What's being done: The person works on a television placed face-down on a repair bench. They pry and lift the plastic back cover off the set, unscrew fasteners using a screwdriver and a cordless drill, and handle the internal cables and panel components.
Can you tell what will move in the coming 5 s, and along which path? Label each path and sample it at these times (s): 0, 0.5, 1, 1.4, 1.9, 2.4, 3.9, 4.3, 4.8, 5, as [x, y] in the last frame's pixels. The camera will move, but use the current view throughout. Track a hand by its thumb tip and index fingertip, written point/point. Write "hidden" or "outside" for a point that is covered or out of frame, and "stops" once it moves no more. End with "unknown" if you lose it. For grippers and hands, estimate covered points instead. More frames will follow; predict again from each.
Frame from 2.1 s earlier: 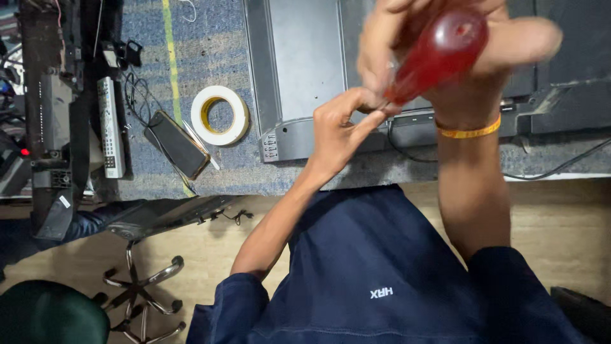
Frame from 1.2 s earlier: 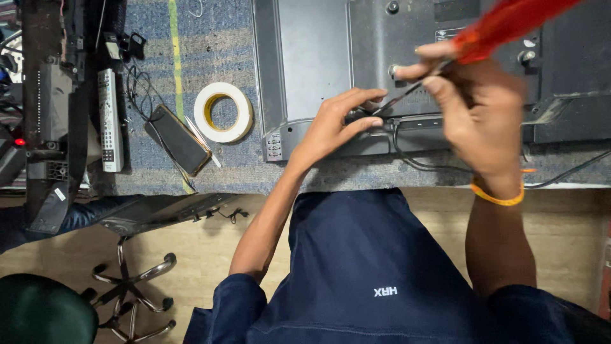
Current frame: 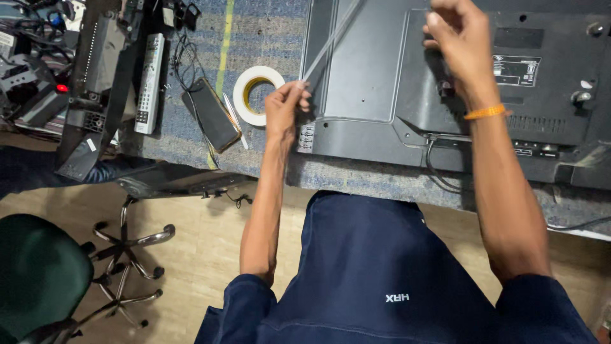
long red-handled screwdriver: [350, 11] [276, 13] stops
left hand: [300, 83]/[306, 81] [269, 80]/[261, 83] [369, 111]/[362, 94] [387, 107]/[394, 92] [394, 113]/[386, 109] [413, 143]/[405, 93] [402, 139]/[411, 96] [410, 140]/[418, 93] [426, 133]/[419, 91] [427, 122]/[406, 96]
right hand: [432, 19]/[433, 7] [478, 113]/[484, 121] [432, 144]/[438, 147] [418, 105]/[453, 89] [427, 86]/[443, 92] [419, 102]/[438, 90] [467, 153]/[549, 112] [469, 151]/[541, 109] [496, 148]/[555, 120] [502, 137]/[555, 108]

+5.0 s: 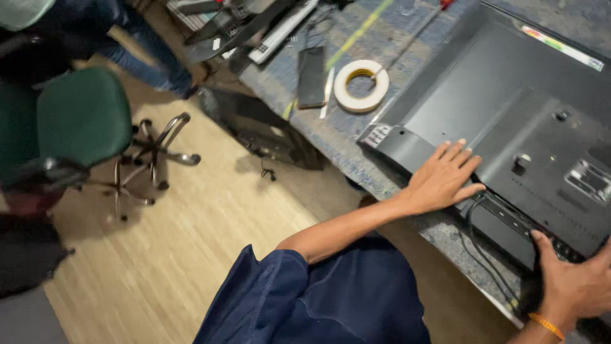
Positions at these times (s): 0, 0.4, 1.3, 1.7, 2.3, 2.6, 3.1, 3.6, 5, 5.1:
pink-lined wooden drawer: hidden hidden hidden hidden outside outside [191, 27] [176, 40] [163, 22] [153, 8]
slim orange hand tool: hidden hidden hidden hidden hidden hidden hidden [128, 24] [134, 39] [141, 65]
left hand: [483, 187]/[478, 156] [391, 208]/[382, 183] [227, 182]/[227, 179] [200, 191]/[204, 192] [126, 129]/[135, 132] [129, 64]/[135, 68] outside [121, 24]/[124, 21] [132, 10]/[136, 4] [144, 36]/[151, 34]
right hand: [538, 248]/[605, 252] [551, 237]/outside [248, 185]/[248, 174] [164, 120]/[158, 113] [139, 14]/[146, 4] [136, 9]/[147, 2] [129, 24]/[140, 21] [130, 31]/[138, 32] [142, 35]/[144, 37] [149, 58]/[153, 60]

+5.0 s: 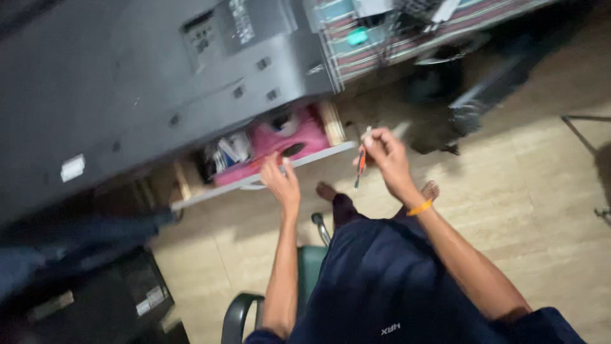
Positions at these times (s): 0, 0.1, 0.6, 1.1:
slim orange hand tool: [362, 160] [404, 169] [590, 165] outside
left hand: [290, 156]/[281, 149] [351, 150]/[346, 143] [595, 156]/[586, 160] outside
right hand: [371, 142]/[368, 144] [407, 148]/[403, 150] [599, 171]/[597, 167] outside

